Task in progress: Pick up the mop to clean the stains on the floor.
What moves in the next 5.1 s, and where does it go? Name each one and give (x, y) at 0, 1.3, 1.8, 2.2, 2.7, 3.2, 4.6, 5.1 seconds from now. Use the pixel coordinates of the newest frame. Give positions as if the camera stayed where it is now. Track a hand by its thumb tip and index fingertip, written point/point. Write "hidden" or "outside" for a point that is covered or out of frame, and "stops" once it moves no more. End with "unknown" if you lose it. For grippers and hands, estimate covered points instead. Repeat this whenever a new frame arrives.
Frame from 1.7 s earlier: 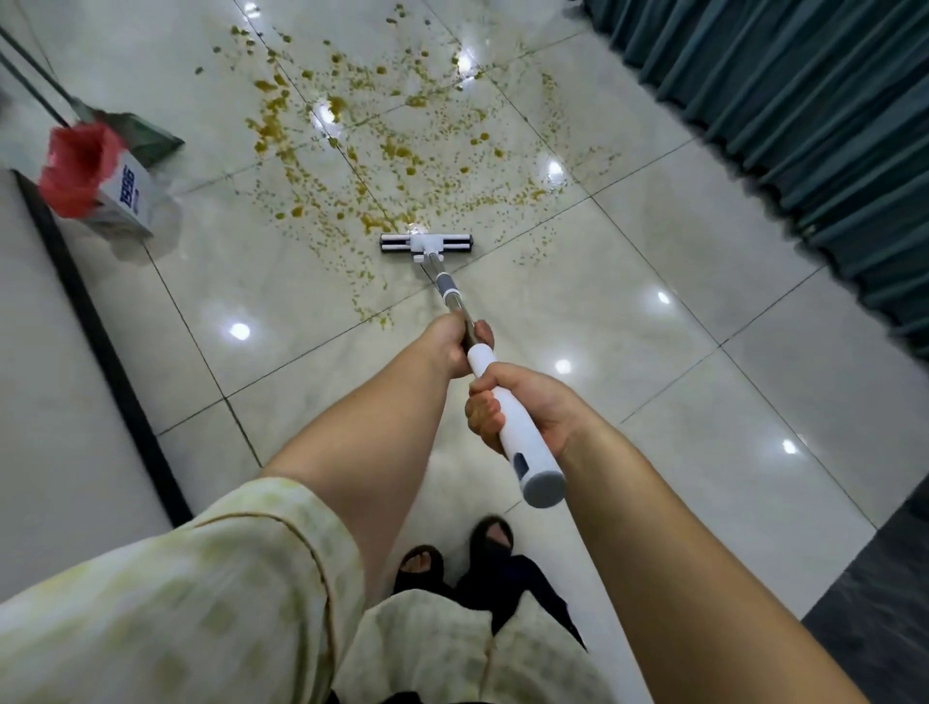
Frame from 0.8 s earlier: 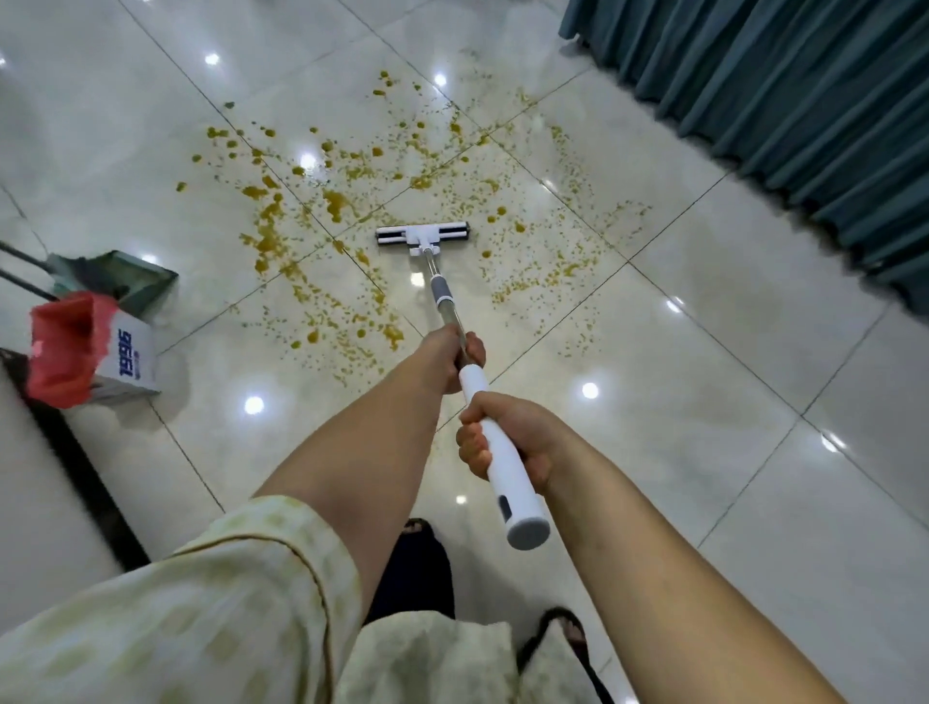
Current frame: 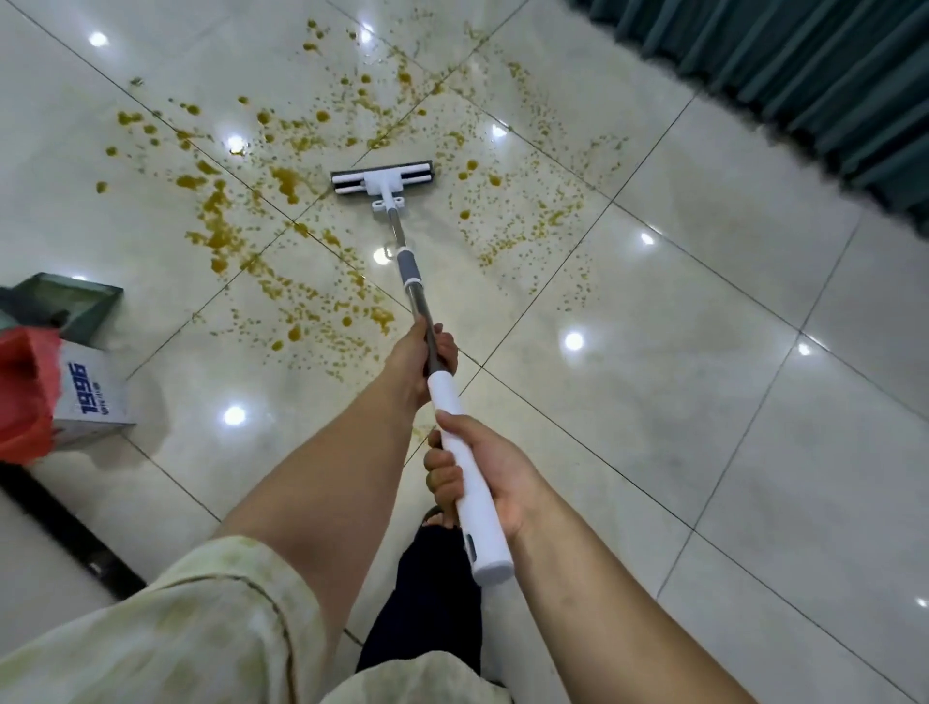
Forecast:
white and gray sponge mop: (414, 284) (526, 340) (482, 160) (490, 222) (541, 600) outside (742, 283) outside
left hand: (427, 316)/(443, 332) (532, 352)/(537, 368) (491, 195)/(499, 211) (493, 256)/(502, 276) (544, 546)/(548, 580) outside (705, 312)/(719, 335) (898, 574)/(915, 612)
right hand: (426, 420)/(438, 445) (553, 477)/(572, 525) (484, 242)/(496, 262) (487, 328)/(496, 349) outside outside (790, 446)/(803, 439) outside

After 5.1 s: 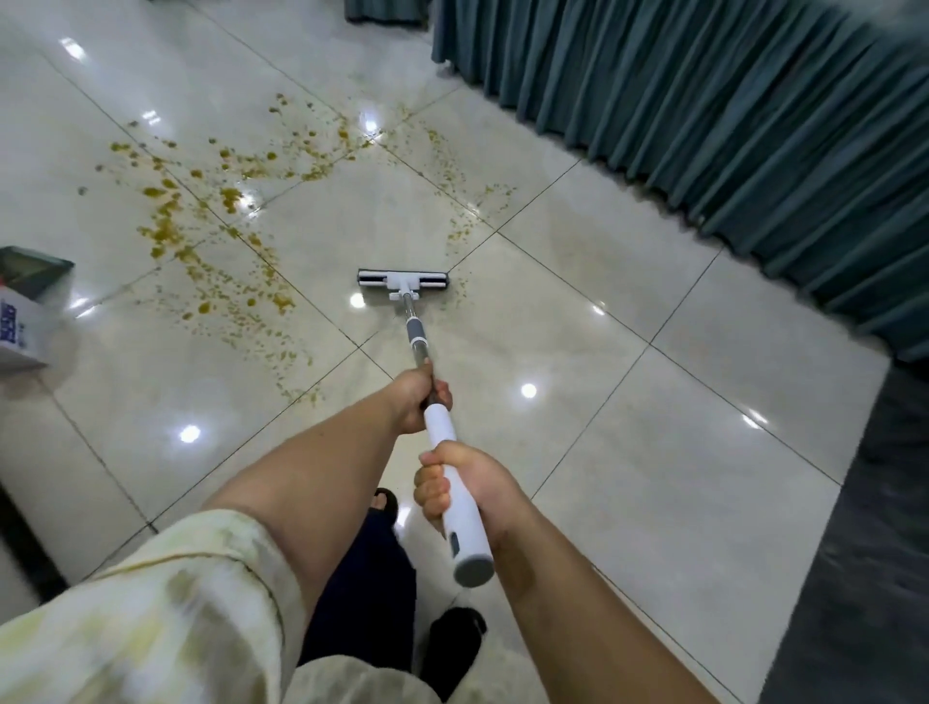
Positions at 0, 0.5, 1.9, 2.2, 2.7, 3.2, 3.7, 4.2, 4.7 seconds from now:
white and gray sponge mop: (418, 343) (404, 496) (453, 510) (438, 333) (527, 185) (521, 86) (470, 4) outside outside
left hand: (436, 358)/(437, 378) (435, 488)/(433, 513) (468, 513)/(470, 528) (456, 364)/(458, 373) (534, 217)/(542, 226) (522, 125)/(527, 130) (479, 45)/(486, 48) (472, 2)/(481, 5) (439, 0)/outside
right hand: (414, 467)/(430, 468) outside (457, 686)/outside (441, 431)/(442, 448) (571, 229)/(574, 240) (558, 112)/(565, 118) (510, 19)/(515, 26) outside outside

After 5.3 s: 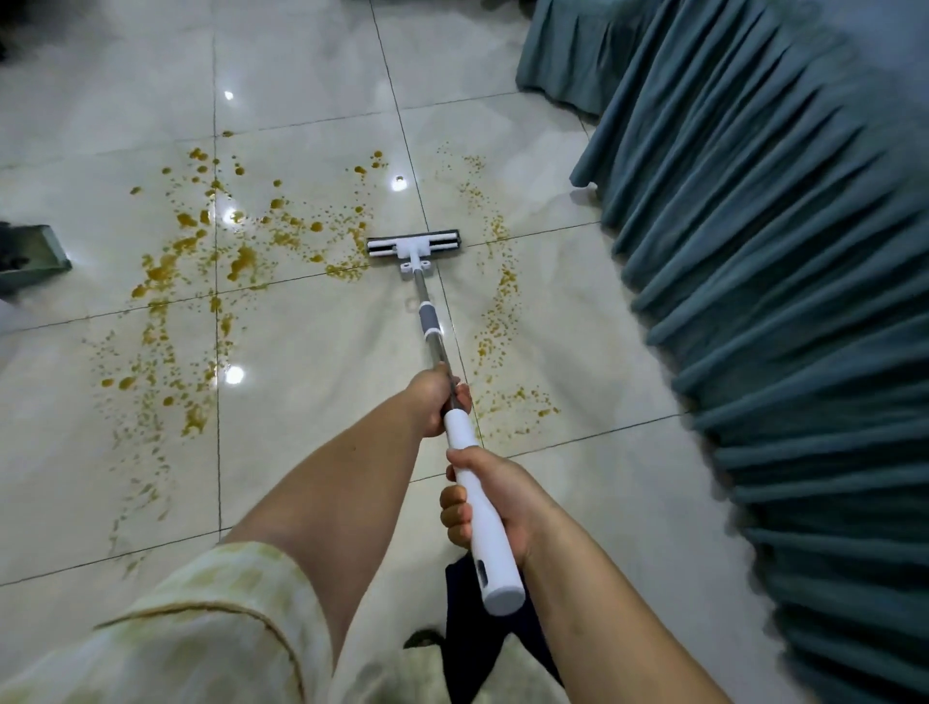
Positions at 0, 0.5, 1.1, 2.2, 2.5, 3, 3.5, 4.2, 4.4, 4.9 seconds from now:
white and gray sponge mop: (433, 334) (371, 598) outside outside outside outside (505, 269) (502, 209) (508, 257) (515, 582)
left hand: (450, 368)/(457, 382) (432, 598)/(416, 615) outside outside outside (593, 687)/outside (524, 310)/(520, 316) (516, 251)/(511, 259) (524, 299)/(519, 310) (535, 566)/(528, 588)
right hand: (440, 462)/(451, 479) outside outside unknown

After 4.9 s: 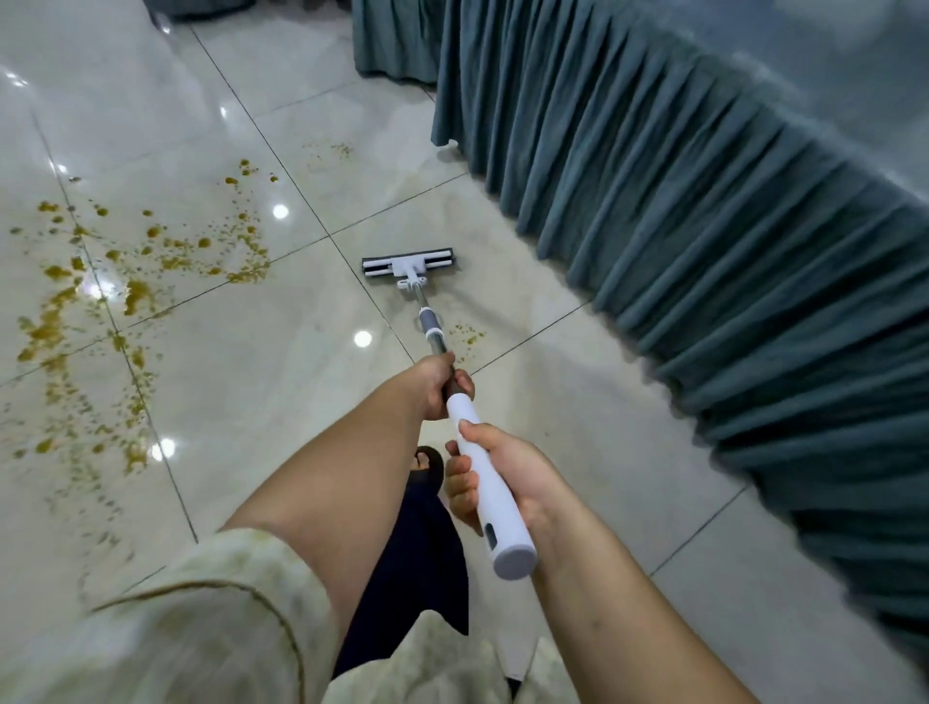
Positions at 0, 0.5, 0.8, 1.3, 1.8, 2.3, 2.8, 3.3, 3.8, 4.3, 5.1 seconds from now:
white and gray sponge mop: (434, 334) (474, 511) (411, 676) outside outside outside (520, 365) (559, 423) outside outside (551, 315)
left hand: (461, 357)/(458, 369) (493, 507)/(492, 528) (452, 628)/(446, 657) outside outside outside (525, 384)/(531, 402) (561, 435)/(566, 454) outside outside (561, 338)/(561, 349)
right hand: (448, 429)/(450, 453) (484, 703)/outside outside outside outside outside (552, 474)/(547, 495) (608, 568)/(613, 585) outside outside (621, 436)/(636, 427)

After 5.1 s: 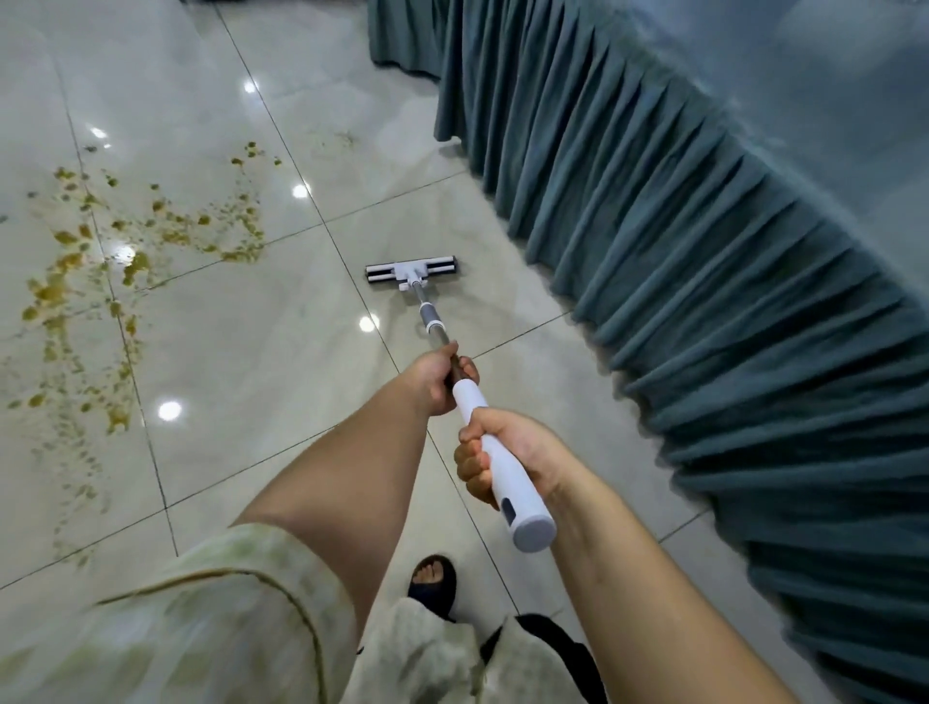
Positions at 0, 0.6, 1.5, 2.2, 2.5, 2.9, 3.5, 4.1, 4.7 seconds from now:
white and gray sponge mop: (434, 327) (417, 119) outside (326, 12) (365, 51) (366, 26) outside (337, 10) (423, 95)
left hand: (464, 348)/(458, 358) (433, 169)/(440, 171) (332, 18)/(335, 20) (352, 67)/(355, 69) (389, 108)/(388, 106) (383, 66)/(389, 78) (329, 27)/(334, 32) (361, 57)/(363, 61) (438, 135)/(440, 142)
right hand: (461, 446)/(473, 439) (462, 182)/(466, 171) outside (344, 28)/(350, 30) (382, 62)/(390, 61) (382, 28)/(392, 27) (328, 6)/(335, 14) (350, 29)/(355, 37) (439, 114)/(447, 123)

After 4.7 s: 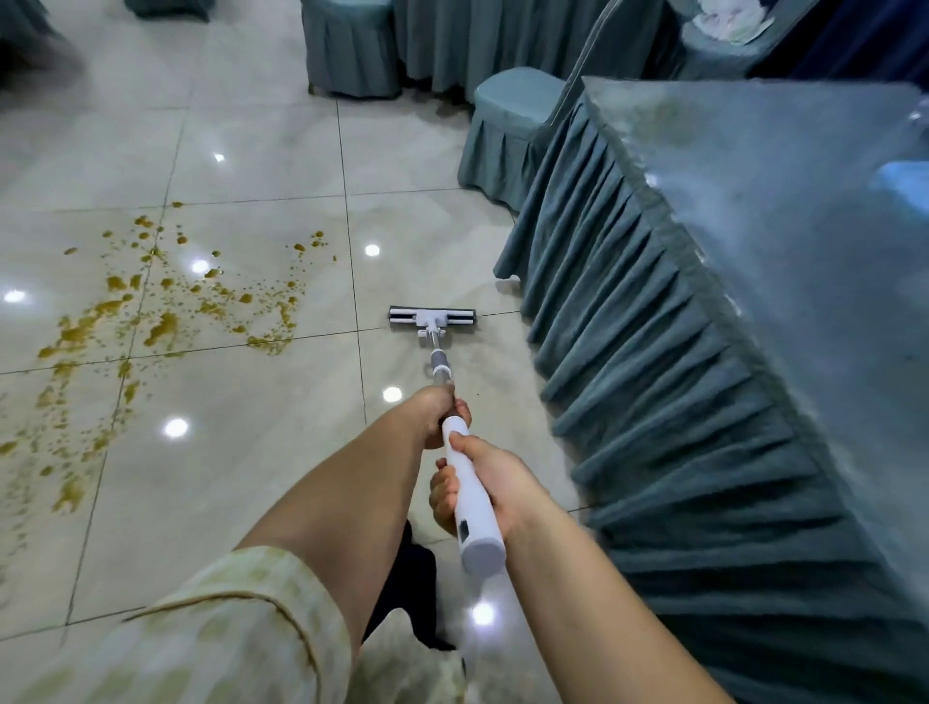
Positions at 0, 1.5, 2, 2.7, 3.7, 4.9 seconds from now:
white and gray sponge mop: (441, 370) (117, 240) (115, 209) (57, 397) (39, 303) (81, 278)
left hand: (459, 386)/(458, 399) (172, 277)/(173, 284) (158, 245)/(160, 251) (138, 416)/(135, 433) (114, 309)/(119, 329) (149, 317)/(140, 322)
right hand: (441, 438)/(443, 466) (88, 287)/(95, 293) (98, 258)/(101, 263) outside outside (20, 345)/(13, 361)

